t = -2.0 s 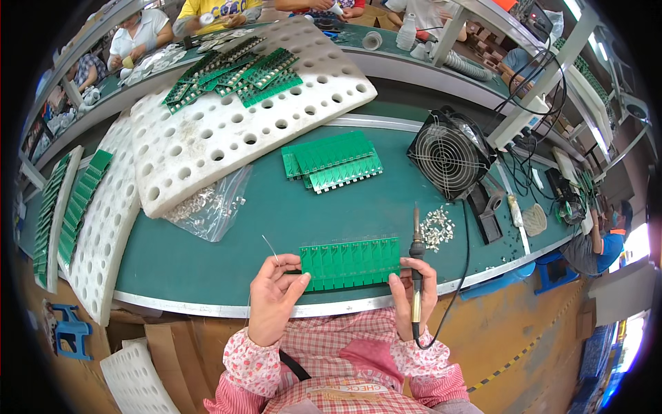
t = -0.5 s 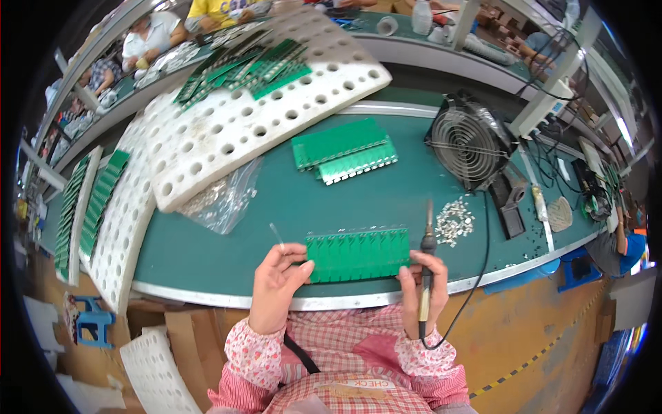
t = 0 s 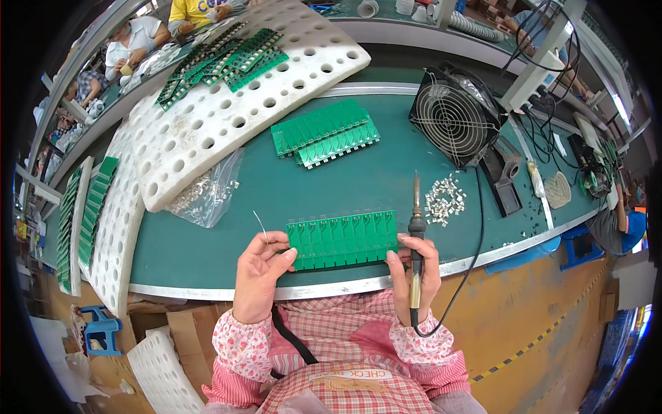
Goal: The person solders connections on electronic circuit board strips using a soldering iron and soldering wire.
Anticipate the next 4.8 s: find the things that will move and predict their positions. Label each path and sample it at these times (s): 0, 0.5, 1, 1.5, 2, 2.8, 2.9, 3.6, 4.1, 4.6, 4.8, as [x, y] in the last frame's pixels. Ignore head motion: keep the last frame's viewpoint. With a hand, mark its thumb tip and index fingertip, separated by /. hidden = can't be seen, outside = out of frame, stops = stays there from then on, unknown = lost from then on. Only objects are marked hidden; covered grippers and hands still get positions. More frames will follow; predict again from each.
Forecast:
soldering iron: [416, 243] [393, 251] [421, 261] [410, 259] [406, 261] [525, 250] [531, 215] [394, 243] [398, 244] stops
thin solder wire: [265, 234] [263, 238] [292, 255] [295, 254] [301, 253] [244, 267] [245, 268] [252, 267] [252, 268] [274, 241] [269, 229]
green circuit board strip: [342, 240] [331, 242] [341, 247] [341, 247] [341, 247] [328, 248] [333, 246] stops
left hand: [292, 254]/[285, 237] [280, 252]/[275, 247] [340, 251]/[328, 261] [347, 250]/[338, 257] [350, 247]/[339, 254] [296, 268]/[274, 262] [304, 266]/[280, 258] [305, 264]/[283, 259] [303, 261]/[285, 262] [303, 259]/[289, 259] [295, 253]/[287, 252]
right hand: [391, 255]/[403, 239] [379, 262]/[381, 236] [411, 257]/[415, 252] [405, 250]/[408, 252] [399, 250]/[403, 251] [521, 220]/[524, 211] [525, 202]/[531, 192] [385, 253]/[384, 229] [388, 253]/[389, 232] [390, 249]/[392, 229] [391, 249]/[395, 229]

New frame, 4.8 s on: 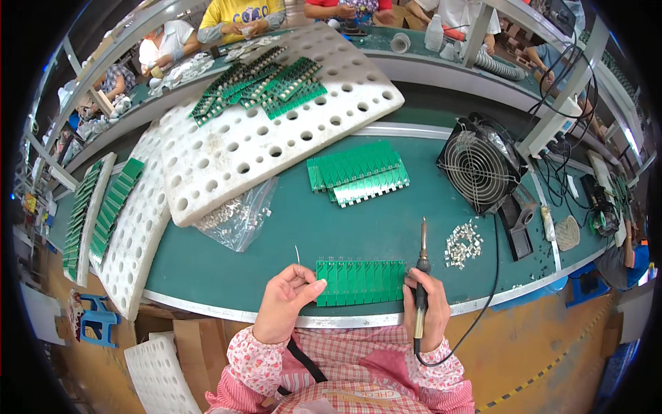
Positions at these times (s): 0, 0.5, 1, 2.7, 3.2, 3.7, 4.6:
soldering iron: [421, 284] [422, 282] [421, 287] [421, 287] [421, 288] [415, 290] [399, 298]
thin solder wire: [299, 261] [258, 232] [225, 205] hidden hidden [299, 167] [285, 249]
green circuit board strip: [360, 283] [311, 232] [295, 203] [115, 269] [111, 273] stops
green circuit board strip: [370, 186] [370, 186] [370, 186] [370, 186] [370, 186] [370, 186] [357, 284]
green circuit board strip: [355, 164] [355, 164] [355, 164] [355, 164] [355, 164] [367, 164] [371, 194]
left hand: [322, 285]/[314, 283] [268, 243]/[263, 241] [251, 219]/[244, 218] [120, 277]/[120, 276] [122, 275]/[129, 265] [353, 185]/[343, 157] [337, 289]/[344, 273]
right hand: [410, 288]/[416, 271] [411, 286]/[419, 271] [413, 288]/[416, 275] [415, 283]/[418, 268] [417, 284]/[416, 272] [410, 291]/[409, 278] [380, 310]/[390, 283]

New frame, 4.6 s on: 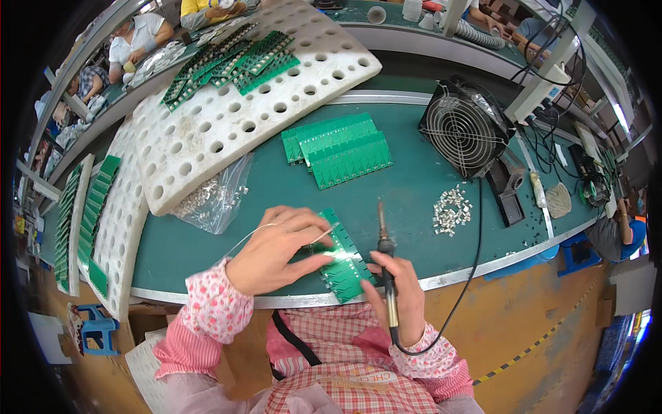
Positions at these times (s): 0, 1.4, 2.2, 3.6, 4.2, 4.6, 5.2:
soldering iron: [388, 269] [426, 240] [415, 239] [411, 241] [418, 242] [411, 248] [407, 253]
thin solder wire: [263, 226] [289, 199] [291, 200] stops
left hand: [321, 263]/[327, 246] [328, 217]/[317, 222] [333, 221]/[315, 226] [337, 220]/[324, 225] [333, 220]/[323, 225] [333, 224]/[320, 229] [334, 227]/[320, 231]
right hand: [368, 283]/[376, 253] [418, 233]/[418, 230] [408, 232]/[413, 232] [404, 235]/[409, 234] [415, 236]/[418, 238] [405, 241]/[410, 241] [398, 246]/[405, 244]

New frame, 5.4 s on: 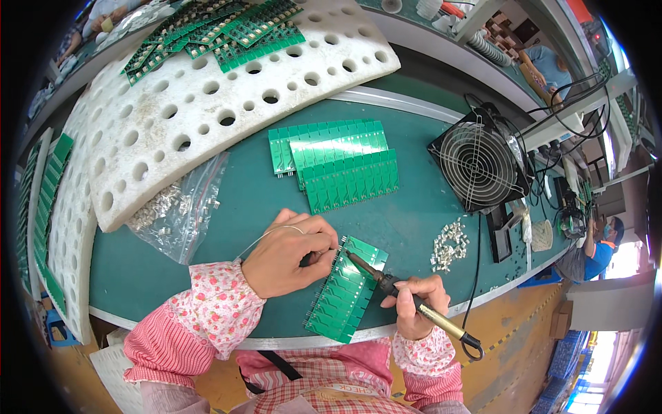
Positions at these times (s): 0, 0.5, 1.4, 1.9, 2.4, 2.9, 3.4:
soldering iron: [405, 294] [406, 293] [416, 303] [404, 302] stops
right hand: [395, 288]/[403, 287] [396, 286]/[403, 283] [414, 298]/[415, 295] [404, 298]/[405, 293] [395, 299]/[400, 294] [402, 298]/[406, 292] [398, 296]/[401, 290]

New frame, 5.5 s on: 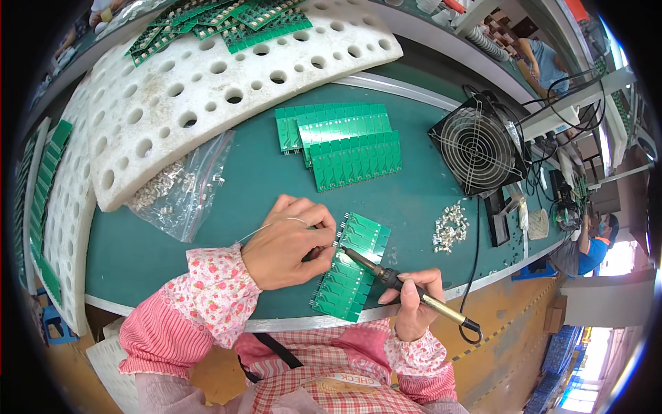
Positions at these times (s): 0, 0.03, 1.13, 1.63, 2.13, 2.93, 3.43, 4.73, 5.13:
soldering iron: [404, 286] [404, 286] [403, 285] [418, 294] [382, 307] [403, 291] [401, 296] [400, 292] [406, 296]
thin solder wire: [281, 218] [281, 219] [285, 219] [276, 270] [268, 323] [236, 262] stops
left hand: [326, 254]/[320, 250] [326, 254]/[321, 250] [330, 251]/[326, 247] [321, 260]/[318, 254] [309, 329]/[295, 330] [306, 273]/[287, 290] stops
right hand: [406, 281]/[406, 278] [405, 281]/[406, 278] [405, 281]/[403, 278] [422, 290]/[422, 283] [366, 321]/[364, 316] [399, 287]/[399, 281] [394, 292]/[397, 286] [395, 289]/[394, 283] [407, 292]/[406, 286]

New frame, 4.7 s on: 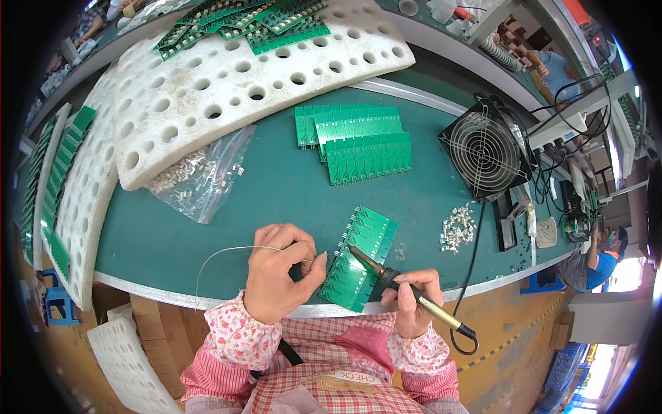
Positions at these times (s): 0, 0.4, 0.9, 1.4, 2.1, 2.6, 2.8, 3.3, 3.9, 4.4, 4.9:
soldering iron: [405, 287] [411, 291] [406, 293] [404, 297] [401, 294] [402, 296] stops
right hand: [401, 283]/[401, 278] [413, 287]/[412, 281] [401, 288]/[401, 285] [398, 292]/[400, 289] [393, 289]/[397, 286] [392, 290]/[394, 286] [393, 288]/[394, 285] [400, 294]/[401, 292] [391, 301]/[395, 297] [391, 298]/[395, 296] [390, 294]/[395, 292]

